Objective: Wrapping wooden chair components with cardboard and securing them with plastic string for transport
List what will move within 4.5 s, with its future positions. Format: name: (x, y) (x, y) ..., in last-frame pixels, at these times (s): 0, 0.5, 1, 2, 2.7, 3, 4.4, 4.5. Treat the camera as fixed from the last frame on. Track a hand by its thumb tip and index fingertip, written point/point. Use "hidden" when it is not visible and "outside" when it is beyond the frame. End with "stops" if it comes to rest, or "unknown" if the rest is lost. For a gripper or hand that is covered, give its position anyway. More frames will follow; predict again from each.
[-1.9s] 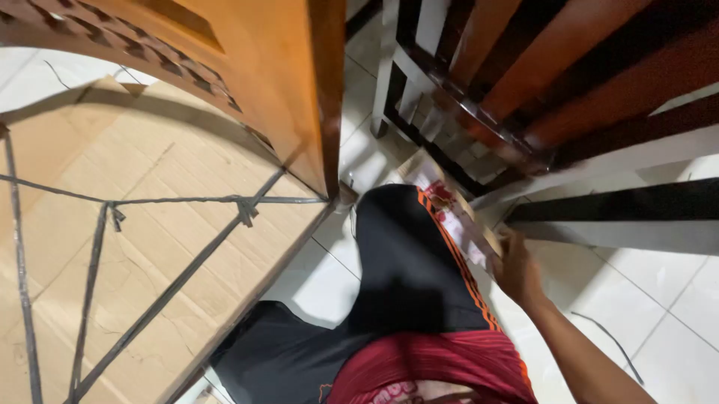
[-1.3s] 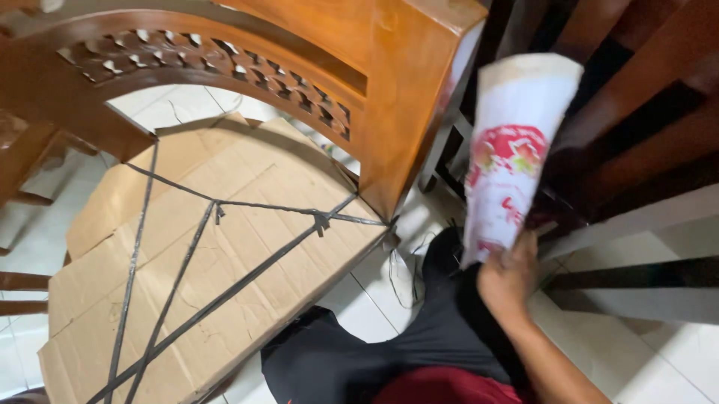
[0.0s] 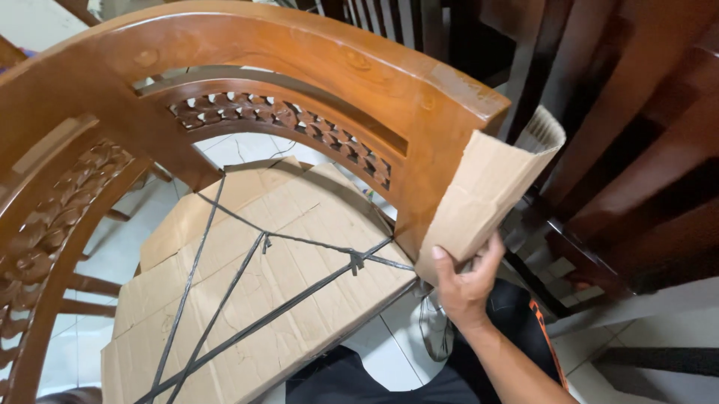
folded cardboard piece with red print: (483, 193) (454, 188) (426, 169) (380, 179) (365, 172) (364, 173) (452, 174) (454, 172)
wide grey plastic string: hidden hidden hidden hidden hidden (518, 344) (490, 180) (494, 167)
right hand: (432, 252)/(483, 226) (407, 240)/(452, 206) (402, 233)/(446, 205) (525, 359)/(531, 361) (518, 350)/(519, 349) (529, 332)/(523, 335) (493, 174)/(492, 169) (495, 160)/(495, 155)

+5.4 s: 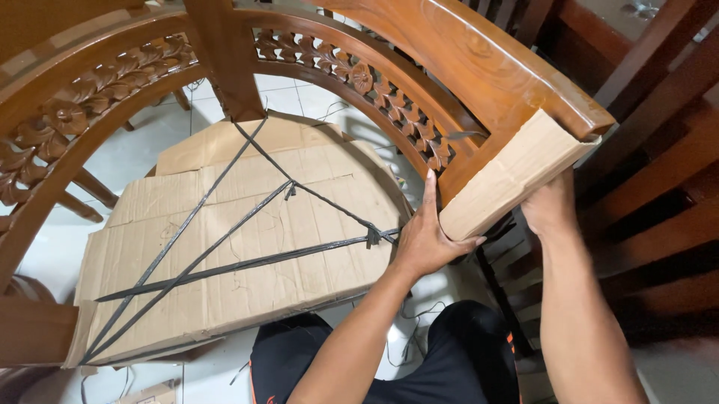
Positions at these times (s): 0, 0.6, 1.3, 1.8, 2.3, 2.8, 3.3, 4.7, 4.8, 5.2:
folded cardboard piece with red print: (511, 174) (523, 179) (517, 186) (565, 181) (612, 180) (627, 189) stops
wide grey plastic string: (463, 136) (446, 144) (464, 162) (487, 188) (505, 193) (497, 200) (509, 188) (503, 200) (506, 198) (521, 189)
left hand: (484, 244)/(427, 168) (489, 247)/(431, 172) (457, 161)/(461, 173) (502, 212)/(514, 239) (528, 216)/(541, 247) (513, 221)/(523, 248) (516, 230)/(521, 232) (501, 210)/(485, 187) (504, 209)/(483, 178) (515, 206)/(505, 174)
right hand: (525, 157)/(517, 168) (490, 189)/(515, 151) (481, 185)/(504, 154) (503, 189)/(526, 178) (548, 206)/(543, 181) (533, 262)/(529, 255) (509, 209)/(502, 205) (537, 218)/(519, 213) (535, 219)/(518, 210) (546, 190)/(531, 195)

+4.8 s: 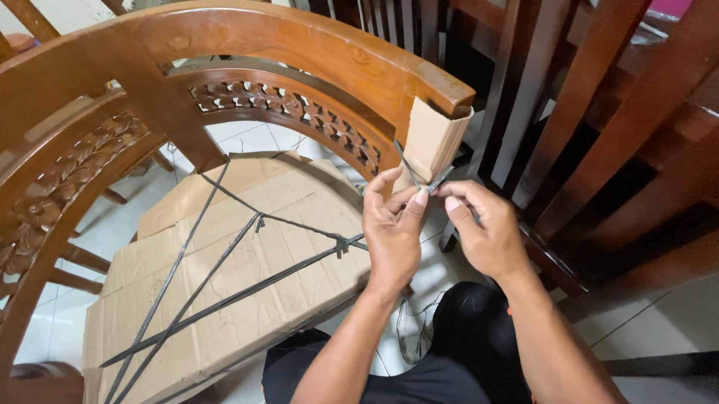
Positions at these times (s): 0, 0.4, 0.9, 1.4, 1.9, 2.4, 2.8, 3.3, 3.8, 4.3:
wide grey plastic string: (422, 185) (430, 173) (430, 170) (430, 175) (446, 175) (458, 177) (447, 184) (431, 191) (432, 187) (425, 175)
left hand: (425, 195)/(400, 171) (426, 190)/(408, 164) (395, 187)/(410, 178) (386, 189)/(392, 199) (443, 186)/(448, 176) (448, 189)/(453, 182) (441, 184)/(446, 180) (429, 191)/(429, 177) (439, 193)/(441, 187) (433, 201)/(439, 194)
right hand: (451, 197)/(435, 193) (452, 169)/(443, 176) (475, 154)/(461, 163) (474, 154)/(462, 163) (475, 167)/(460, 173) (493, 185)/(469, 177) (463, 179)/(459, 187) (443, 193)/(441, 197) (442, 190)/(437, 193) (440, 175)/(430, 165)

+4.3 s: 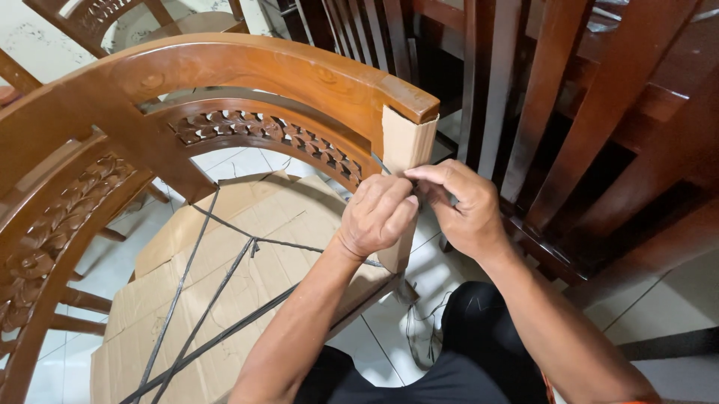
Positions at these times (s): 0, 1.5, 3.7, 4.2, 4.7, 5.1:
wide grey plastic string: (407, 180) (382, 211) stops
thin grey plastic string: hidden hidden outside outside (490, 310) (391, 352)
left hand: (414, 207)/(418, 200) (344, 314)/(321, 296) unknown
right hand: (417, 181)/(405, 172) (393, 250)/(421, 204) outside outside (480, 358)/(467, 351) (403, 353)/(395, 346)

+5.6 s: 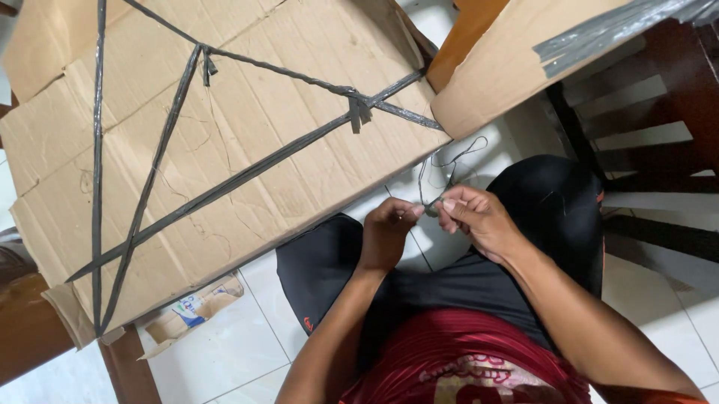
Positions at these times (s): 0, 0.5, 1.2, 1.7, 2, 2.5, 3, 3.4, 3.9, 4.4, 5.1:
thin grey plastic string: (430, 206) (423, 207) (433, 201) (443, 193) (427, 211) (429, 208) (429, 207) (431, 209) (428, 208) (433, 209) (438, 209)
left hand: (422, 207)/(417, 208) (419, 210)/(421, 206) (421, 207)/(418, 201) (426, 207)/(428, 203) (430, 215)/(432, 212) (425, 202)/(427, 200) (421, 198)/(427, 201) (435, 207)/(429, 209) (426, 209)/(424, 206) (436, 216)/(435, 207) (438, 212)/(433, 209)
right hand: (442, 203)/(437, 201) (433, 217)/(419, 196) (453, 191)/(447, 206) (468, 191)/(453, 179) (434, 222)/(421, 198) (437, 204)/(429, 205) (436, 208)/(432, 214) (434, 209)/(432, 207) (437, 210)/(432, 204) (437, 203)/(436, 199) (442, 199)/(443, 199)

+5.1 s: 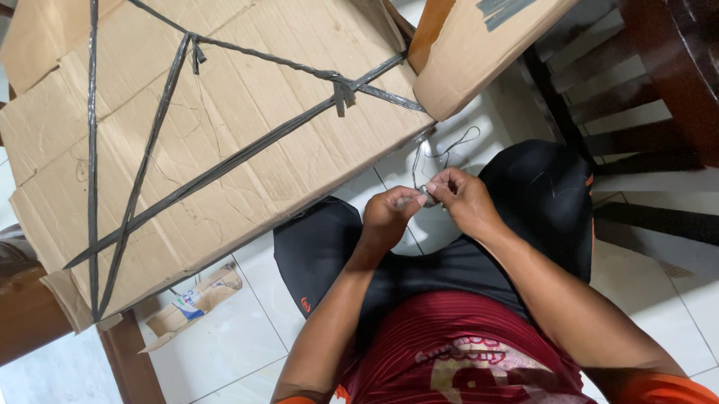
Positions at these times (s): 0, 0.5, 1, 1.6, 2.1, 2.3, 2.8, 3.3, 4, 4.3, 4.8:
thin grey plastic string: (426, 195) (429, 195) (423, 200) (432, 199) (450, 180) (408, 200) (412, 204) (426, 229) (440, 217) (437, 218) (433, 218)
left hand: (425, 198)/(422, 195) (422, 198)/(421, 196) (419, 195)/(425, 197) (422, 196)/(426, 197) (410, 195)/(413, 194) (396, 180)/(393, 182) (408, 183)/(403, 184) (402, 181)/(394, 185) (409, 178)/(416, 180) (421, 186)/(420, 198) (425, 190)/(416, 202)
right hand: (430, 186)/(431, 185) (429, 185)/(431, 187) (410, 208)/(406, 179) (434, 183)/(434, 189) (464, 159)/(454, 165) (419, 206)/(416, 214) (418, 216)/(417, 217) (418, 213)/(417, 216) (425, 202)/(423, 212) (426, 204)/(424, 209) (426, 209)/(425, 209)

